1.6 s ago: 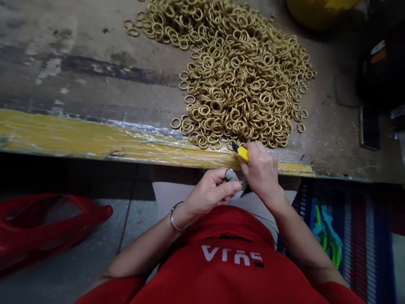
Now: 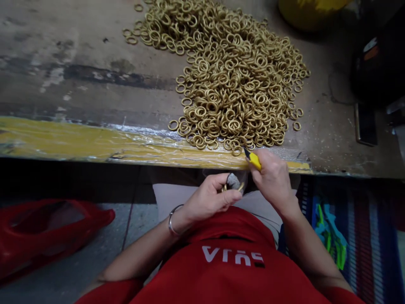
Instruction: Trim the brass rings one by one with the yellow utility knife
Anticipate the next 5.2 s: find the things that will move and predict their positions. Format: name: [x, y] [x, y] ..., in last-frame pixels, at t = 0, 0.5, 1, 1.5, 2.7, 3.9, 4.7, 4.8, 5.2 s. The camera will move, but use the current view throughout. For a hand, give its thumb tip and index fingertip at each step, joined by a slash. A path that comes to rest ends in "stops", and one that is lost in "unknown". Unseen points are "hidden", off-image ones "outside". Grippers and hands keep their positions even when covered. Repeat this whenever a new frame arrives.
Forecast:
yellow utility knife: [254, 160] [257, 155] [255, 177] [251, 181] [235, 145] [244, 180] [228, 154] [225, 151] [258, 166]
handful of brass rings: [225, 187] [212, 173] [215, 176] [219, 178] [208, 185] [217, 177] [219, 192] [220, 187] hidden
brass ring: hidden [241, 163] [240, 176] [236, 173] hidden hidden hidden hidden hidden
left hand: [248, 193]/[235, 198] [226, 173]/[225, 176] [239, 182]/[242, 179] [236, 176]/[230, 183] [216, 166]/[221, 177] [234, 177]/[232, 180] [234, 192]/[223, 197] [231, 188]/[223, 191] [222, 180]/[222, 178]
right hand: [254, 159]/[249, 159] [239, 156]/[246, 169] [241, 166]/[244, 178] [242, 180]/[244, 187] [238, 148]/[235, 148] [249, 180]/[243, 176] [237, 155]/[231, 154] [234, 151]/[230, 152] [240, 167]/[242, 176]

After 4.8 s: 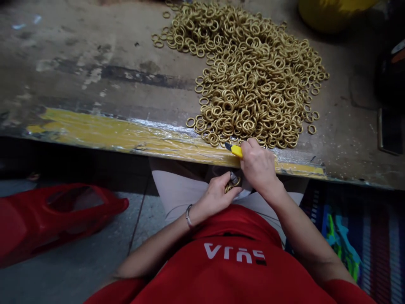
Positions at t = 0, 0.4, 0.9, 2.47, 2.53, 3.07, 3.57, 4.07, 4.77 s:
yellow utility knife: [236, 150] [270, 167] [273, 176] [274, 162] [275, 162] [274, 163] [274, 162] [274, 161] [244, 188]
brass ring: hidden [246, 169] [250, 179] hidden hidden hidden hidden hidden hidden
white plastic bag: [242, 188] [242, 188] hidden [231, 188] [231, 188] [231, 191] [233, 190] [225, 189] [230, 190]
left hand: [240, 187]/[232, 190] [230, 179]/[231, 178] [248, 178]/[245, 185] [218, 191]/[216, 187] [218, 192]/[216, 187] [219, 194]/[217, 189] [227, 185]/[228, 183] [211, 190]/[208, 186] [215, 195]/[219, 197]
right hand: [245, 151]/[241, 152] [253, 166]/[253, 175] [256, 176]/[256, 183] [268, 160]/[266, 165] [268, 160]/[266, 164] [268, 161]/[265, 164] [268, 160]/[268, 167] [268, 160]/[269, 168] [246, 192]/[242, 192]

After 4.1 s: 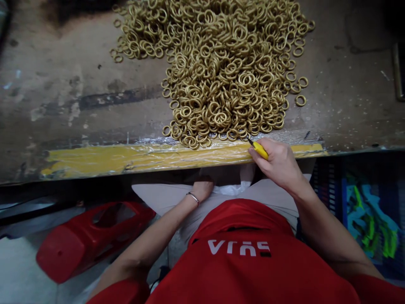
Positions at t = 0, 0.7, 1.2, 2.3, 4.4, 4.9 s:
yellow utility knife: [259, 149] [242, 181] [253, 172] [240, 186] [225, 189] [236, 188]
left hand: [215, 187]/[212, 184] [220, 191]/[224, 192] [211, 192]/[208, 190] [238, 193]/[236, 189] unknown
right hand: [252, 150]/[257, 158] [245, 184]/[241, 185] [251, 174]/[250, 175] [238, 191]/[239, 192] [212, 191]/[212, 191] unknown

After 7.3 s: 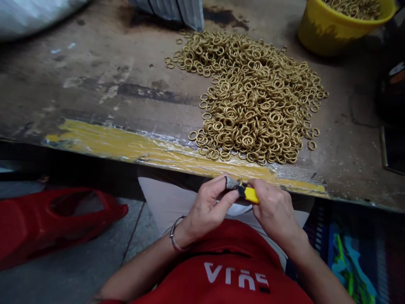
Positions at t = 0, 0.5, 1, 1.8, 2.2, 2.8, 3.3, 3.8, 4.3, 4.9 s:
yellow utility knife: [250, 194] [230, 162] [239, 152] [251, 190] [246, 170] [245, 163] [249, 190] [238, 189] [258, 156] [264, 183]
handful of brass rings: hidden hidden [203, 178] [225, 184] [224, 199] [206, 194] [209, 193] [212, 192] [216, 190] [220, 189]
brass ring: [240, 183] [227, 200] hidden hidden hidden hidden hidden hidden hidden hidden
brass ring: hidden hidden [222, 161] [239, 179] [241, 200] hidden hidden hidden hidden hidden
brass ring: hidden hidden hidden hidden hidden [221, 172] [232, 182] [226, 182] [227, 191] hidden
left hand: [237, 191]/[238, 197] [229, 202]/[223, 213] [216, 176]/[215, 173] [236, 183]/[234, 189] [242, 209]/[233, 212] [218, 180]/[221, 182] [233, 188]/[231, 192] [232, 195]/[231, 200] [226, 188]/[220, 197] [241, 190]/[243, 183]
right hand: [257, 195]/[248, 192] [238, 165]/[232, 163] [221, 156]/[230, 164] [254, 192]/[249, 191] [250, 173]/[246, 172] [226, 167]/[229, 174] [243, 188]/[239, 189] [250, 185]/[244, 185] [258, 157]/[259, 160] [247, 178]/[254, 186]

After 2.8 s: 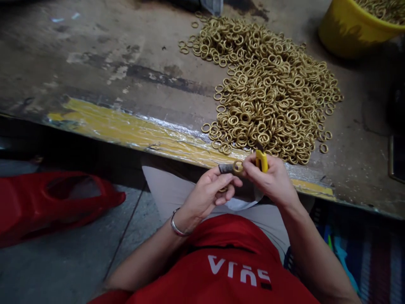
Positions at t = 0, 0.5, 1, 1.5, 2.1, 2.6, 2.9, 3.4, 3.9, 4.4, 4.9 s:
yellow utility knife: [262, 160] [263, 188] [249, 186] [271, 155] [281, 182] [274, 191] [269, 192] [274, 151] [284, 147] [284, 173] [265, 178]
handful of brass rings: [222, 188] [225, 188] [229, 187] [232, 186] [235, 184] [244, 183] [246, 184] [244, 180] [232, 176] [245, 177] [242, 174]
brass ring: [238, 167] [251, 178] [243, 178] [243, 187] hidden hidden hidden hidden hidden hidden hidden
brass ring: hidden hidden hidden hidden hidden hidden hidden hidden [264, 155] [261, 173] [261, 169]
left hand: [236, 176]/[237, 177] [254, 185]/[248, 189] [248, 192]/[247, 196] [244, 184]/[235, 192] [257, 187]/[257, 181] [264, 187]/[259, 191] [266, 188]/[260, 191] [267, 190]/[261, 195] [247, 159]/[245, 164] [268, 180]/[261, 181] [262, 174]/[254, 178]
right hand: [243, 163]/[244, 170] [258, 185]/[253, 186] [262, 183]/[254, 182] [272, 156]/[272, 159] [265, 175]/[268, 185] [273, 188]/[269, 187] [273, 190]/[269, 190] [277, 155]/[272, 151] [262, 147]/[260, 150] [265, 171]/[260, 173] [271, 180]/[264, 176]

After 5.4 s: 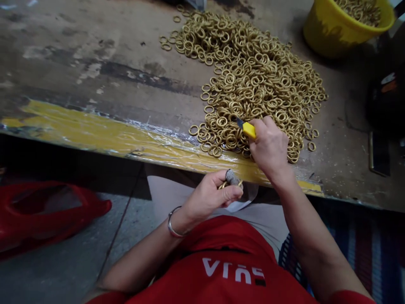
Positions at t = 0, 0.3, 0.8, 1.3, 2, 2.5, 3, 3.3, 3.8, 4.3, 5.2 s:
yellow utility knife: [248, 129] [259, 128] [270, 165] [255, 177] [256, 144] [269, 172] [256, 181] [264, 156] [270, 145] [262, 182] [276, 160]
handful of brass rings: [223, 186] [215, 178] [229, 176] [230, 179] [213, 174] [232, 192] [232, 185] [233, 192] [217, 183] [226, 199] [250, 215]
brass ring: hidden hidden hidden hidden [243, 152] [246, 176] [249, 184] [250, 189] hidden hidden hidden
brass ring: hidden hidden hidden hidden hidden hidden hidden hidden hidden [240, 174] [271, 210]
left hand: [247, 190]/[236, 194] [228, 163]/[231, 170] [250, 175]/[246, 174] [258, 187]/[249, 187] [224, 159]/[226, 165] [250, 182]/[245, 184] [258, 197]/[252, 198] [257, 196]/[244, 201] [232, 165]/[234, 171] [248, 185]/[248, 185] [272, 213]/[258, 219]
right hand: [256, 133]/[250, 131] [249, 136]/[246, 137] [250, 169]/[247, 168] [267, 176]/[259, 173] [242, 147]/[244, 153] [251, 174]/[246, 174] [269, 179]/[262, 176] [266, 158]/[260, 157] [247, 146]/[250, 153] [248, 172]/[247, 181] [277, 166]/[271, 165]

